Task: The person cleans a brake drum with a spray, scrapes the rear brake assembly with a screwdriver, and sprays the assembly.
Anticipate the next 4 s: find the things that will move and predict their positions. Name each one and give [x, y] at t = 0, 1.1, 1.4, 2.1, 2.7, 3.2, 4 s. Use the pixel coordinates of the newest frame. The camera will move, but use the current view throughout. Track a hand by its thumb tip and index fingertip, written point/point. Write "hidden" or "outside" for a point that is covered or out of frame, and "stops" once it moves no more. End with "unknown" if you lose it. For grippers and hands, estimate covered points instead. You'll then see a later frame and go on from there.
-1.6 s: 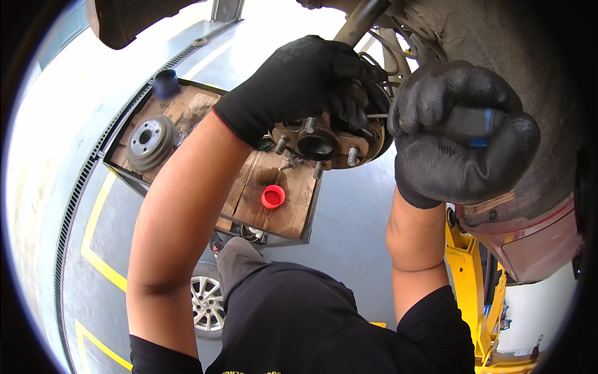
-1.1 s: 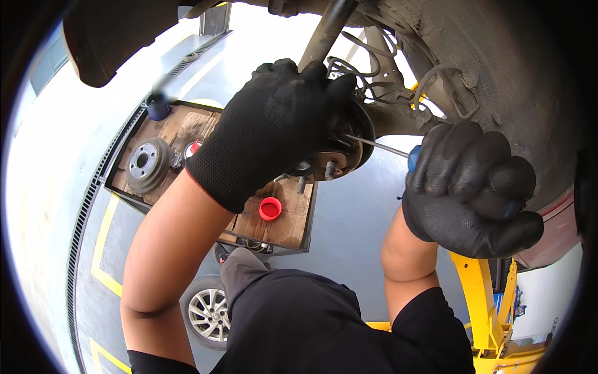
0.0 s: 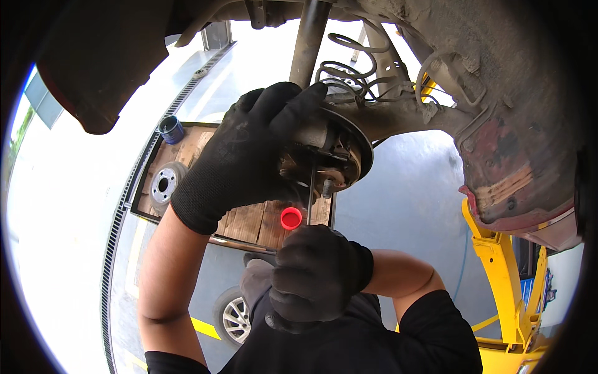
black and blue screwdriver: [309, 220] [304, 228] [305, 228] [305, 230] stops
left hand: [297, 177]/[323, 90] [309, 175]/[321, 92] [309, 175]/[323, 91] [292, 173]/[320, 91] [299, 170]/[321, 93] stops
right hand: [279, 307]/[288, 291] [280, 295]/[282, 279] [281, 294]/[280, 278] [288, 285]/[282, 277] [291, 284]/[285, 268] [284, 292]/[285, 278] [291, 297]/[281, 276]

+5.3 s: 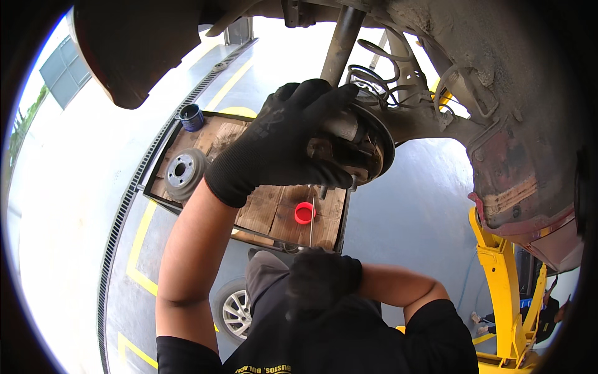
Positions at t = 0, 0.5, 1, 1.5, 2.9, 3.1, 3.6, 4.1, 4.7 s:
black and blue screwdriver: [311, 245] [298, 226] [289, 214] stops
metal brake drum: [186, 173] [186, 173] [186, 173] [184, 171] [339, 178] [323, 185] [324, 160] [317, 158] [317, 153]
left hand: [335, 175]/[356, 90] [335, 168]/[353, 94] [329, 165]/[353, 100] [202, 171]/[190, 156] [291, 215]/[309, 220] [227, 206]/[240, 101] [257, 166]/[258, 122] [280, 167]/[283, 147] [262, 128]/[276, 113]
right hand: [290, 302]/[298, 284] [259, 229]/[259, 215] [341, 126]/[366, 103] [336, 120]/[359, 97] [368, 217]/[428, 193] [373, 222]/[425, 187] [379, 161]/[403, 144] [365, 145]/[381, 121] [381, 143]/[394, 130]

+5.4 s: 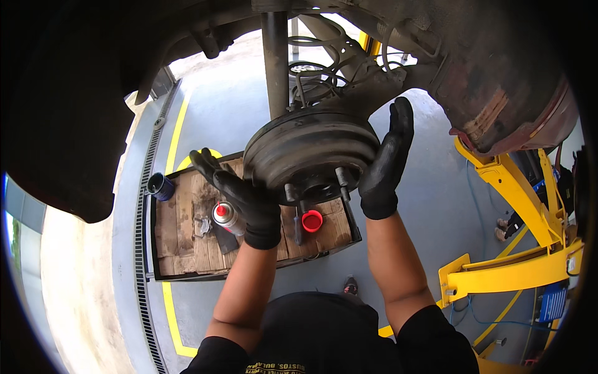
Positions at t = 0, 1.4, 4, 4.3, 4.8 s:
black and blue screwdriver: [298, 226] [298, 226] [301, 216] [297, 216] [384, 182]
metal brake drum: [311, 157] [311, 156] [263, 247] [258, 249] [274, 264]
red spray can cap: [312, 221] [312, 221] [312, 221] [318, 221] [321, 233]
left hand: [263, 165]/[200, 153] [258, 180]/[241, 161] [244, 237]/[236, 238] [270, 240]/[263, 230] [343, 196]/[359, 164]
right hand: [387, 132]/[392, 103] [368, 148]/[371, 141] [287, 228]/[294, 223] [290, 233]/[293, 227] [362, 201]/[384, 140]

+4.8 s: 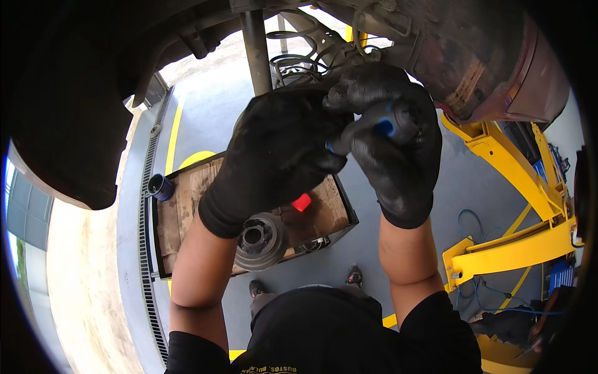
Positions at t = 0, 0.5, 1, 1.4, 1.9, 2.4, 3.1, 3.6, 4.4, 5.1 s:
black and blue screwdriver: [350, 138] [331, 201] [327, 207] [325, 196] [319, 193] [314, 190] [312, 197] [315, 187] [308, 185] [304, 196]
left hand: [324, 167]/[333, 133] [323, 177]/[329, 164] [319, 179]/[327, 173] [318, 179]/[328, 165] [315, 179]/[330, 165] [314, 179]/[326, 167] [313, 180]/[325, 168] [317, 176]/[329, 164] [316, 176]/[328, 164] [313, 176]/[323, 166]
right hand: [335, 161]/[345, 101] [322, 235]/[340, 197] [310, 249]/[341, 210] [313, 240]/[343, 210] [313, 237]/[335, 199] [312, 238]/[323, 200] [307, 244]/[320, 210] [313, 244]/[327, 201] [309, 244]/[329, 209] [304, 242]/[317, 215]

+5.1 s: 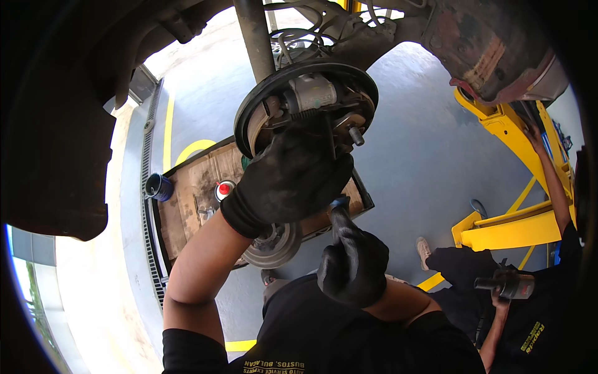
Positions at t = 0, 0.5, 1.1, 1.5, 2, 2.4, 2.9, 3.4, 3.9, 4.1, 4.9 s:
black and blue screwdriver: [338, 206] [342, 202] [342, 201] [339, 205] [337, 203] [222, 243] [217, 232] stops
metal brake drum: [273, 243] [273, 243] [273, 243] [273, 243] [273, 243] [273, 243] [262, 241] [344, 181] [328, 132] [326, 132] [309, 123]
left hand: [333, 168]/[345, 157] [335, 173]/[348, 162] [335, 169]/[348, 155] [333, 168]/[345, 152] [329, 177]/[343, 163] [226, 252]/[223, 248] [254, 234]/[235, 227] [330, 208]/[269, 178] [287, 162]/[242, 133] [271, 170]/[226, 136] [164, 265]/[140, 200]
right hand: [330, 246]/[346, 218] [326, 251]/[347, 215] [329, 250]/[350, 210] [323, 251]/[345, 215] [322, 251]/[337, 218] [298, 260]/[297, 227] [270, 229]/[280, 197] [349, 183]/[418, 116] [325, 155]/[380, 88] [329, 155]/[376, 83] [465, 163]/[456, 113]

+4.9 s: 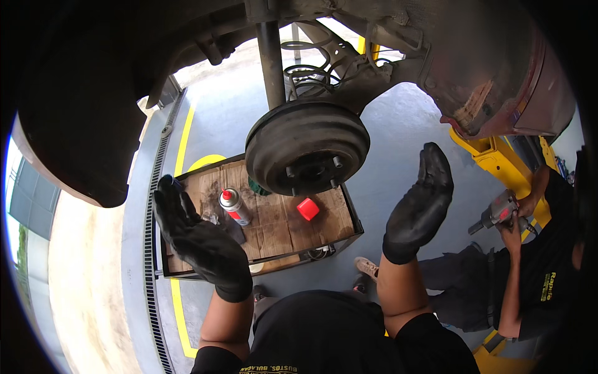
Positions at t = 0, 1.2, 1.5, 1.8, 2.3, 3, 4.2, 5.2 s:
crumpled silvery packet: [211, 222] [211, 222] [211, 222] [211, 222] [211, 222] [211, 222] [213, 247] [210, 242]
left hand: [172, 236]/[163, 185] [70, 229]/[62, 137] [186, 221]/[199, 169] [253, 196]/[247, 175] [116, 74]/outside [231, 262]/[219, 252] [214, 258]/[212, 255] [216, 252]/[205, 243]
right hand: [436, 189]/[432, 147] [328, 219]/[335, 210] [340, 227]/[341, 221] [359, 160]/[364, 145] [311, 214]/[313, 208] [280, 258]/[279, 255] [282, 173]/[285, 167] [274, 256]/[286, 250]

